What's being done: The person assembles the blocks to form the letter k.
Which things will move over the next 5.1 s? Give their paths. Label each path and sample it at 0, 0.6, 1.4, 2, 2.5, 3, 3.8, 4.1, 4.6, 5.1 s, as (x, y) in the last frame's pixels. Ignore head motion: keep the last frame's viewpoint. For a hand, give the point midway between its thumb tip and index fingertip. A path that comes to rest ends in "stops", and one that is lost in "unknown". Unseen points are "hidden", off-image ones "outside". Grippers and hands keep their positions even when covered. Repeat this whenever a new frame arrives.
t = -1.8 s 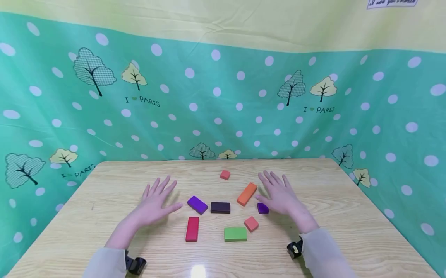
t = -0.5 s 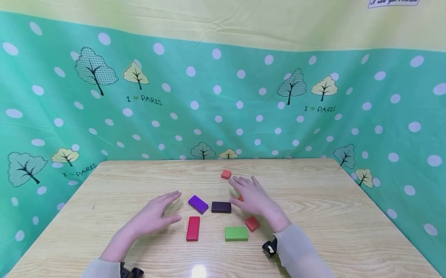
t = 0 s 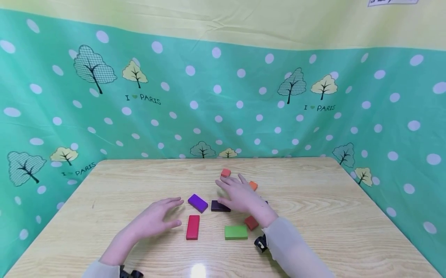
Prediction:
left hand: (178, 213) (183, 220) (188, 227) stops
right hand: (214, 191) (205, 191) (196, 200) stops

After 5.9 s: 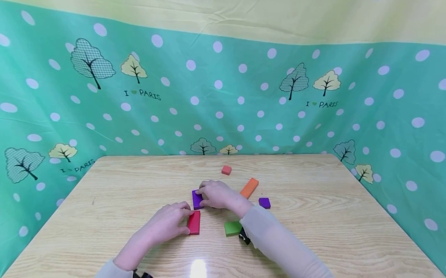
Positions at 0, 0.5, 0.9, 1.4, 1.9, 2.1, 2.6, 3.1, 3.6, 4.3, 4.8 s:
right hand: (194, 200) (194, 201) (194, 202) (194, 203) (194, 204) (194, 203) (196, 203) (201, 201) (216, 195) (239, 187) (245, 191)

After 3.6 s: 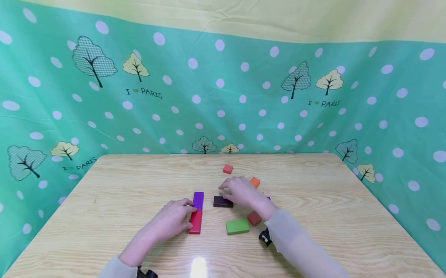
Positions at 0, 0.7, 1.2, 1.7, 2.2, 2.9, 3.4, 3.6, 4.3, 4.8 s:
orange rectangular block: (254, 183) (254, 183) (248, 190) (246, 189) (244, 188) (241, 187) (241, 187) (241, 187) (235, 187) (231, 187)
right hand: (217, 194) (240, 186) (247, 190) (246, 189) (244, 189) (241, 191) (241, 191) (241, 191) (235, 191) (230, 192)

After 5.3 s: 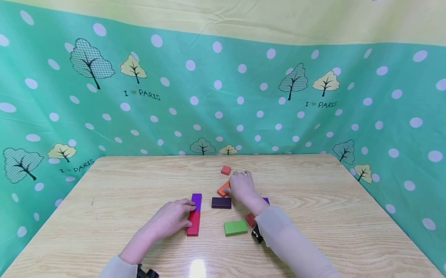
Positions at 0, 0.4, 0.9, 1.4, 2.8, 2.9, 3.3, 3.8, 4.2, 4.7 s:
orange rectangular block: (225, 188) (223, 187) (220, 187) (219, 186) (217, 186) (216, 186) (215, 185) (213, 185) stops
right hand: (225, 192) (223, 191) (221, 191) (218, 190) (214, 183) (214, 184) (213, 183) (210, 184) (208, 185) (206, 185)

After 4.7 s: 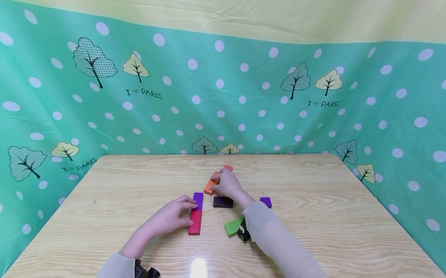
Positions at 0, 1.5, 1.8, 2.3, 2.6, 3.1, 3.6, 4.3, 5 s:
orange rectangular block: (211, 184) (205, 183) (205, 183) (203, 183) (202, 182) stops
right hand: (207, 184) (201, 184) (200, 184) (199, 184) (197, 184) (195, 184) stops

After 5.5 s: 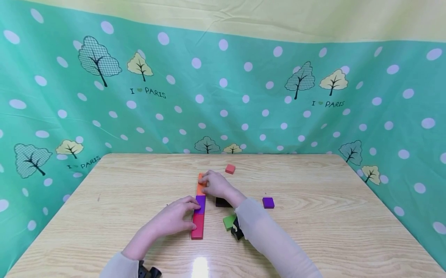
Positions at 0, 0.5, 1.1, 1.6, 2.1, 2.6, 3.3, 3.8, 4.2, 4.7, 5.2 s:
right hand: (197, 187) (197, 189) (197, 190) (198, 189) (203, 180) (214, 172) (225, 166) (229, 167) (229, 168) (227, 169) (224, 170)

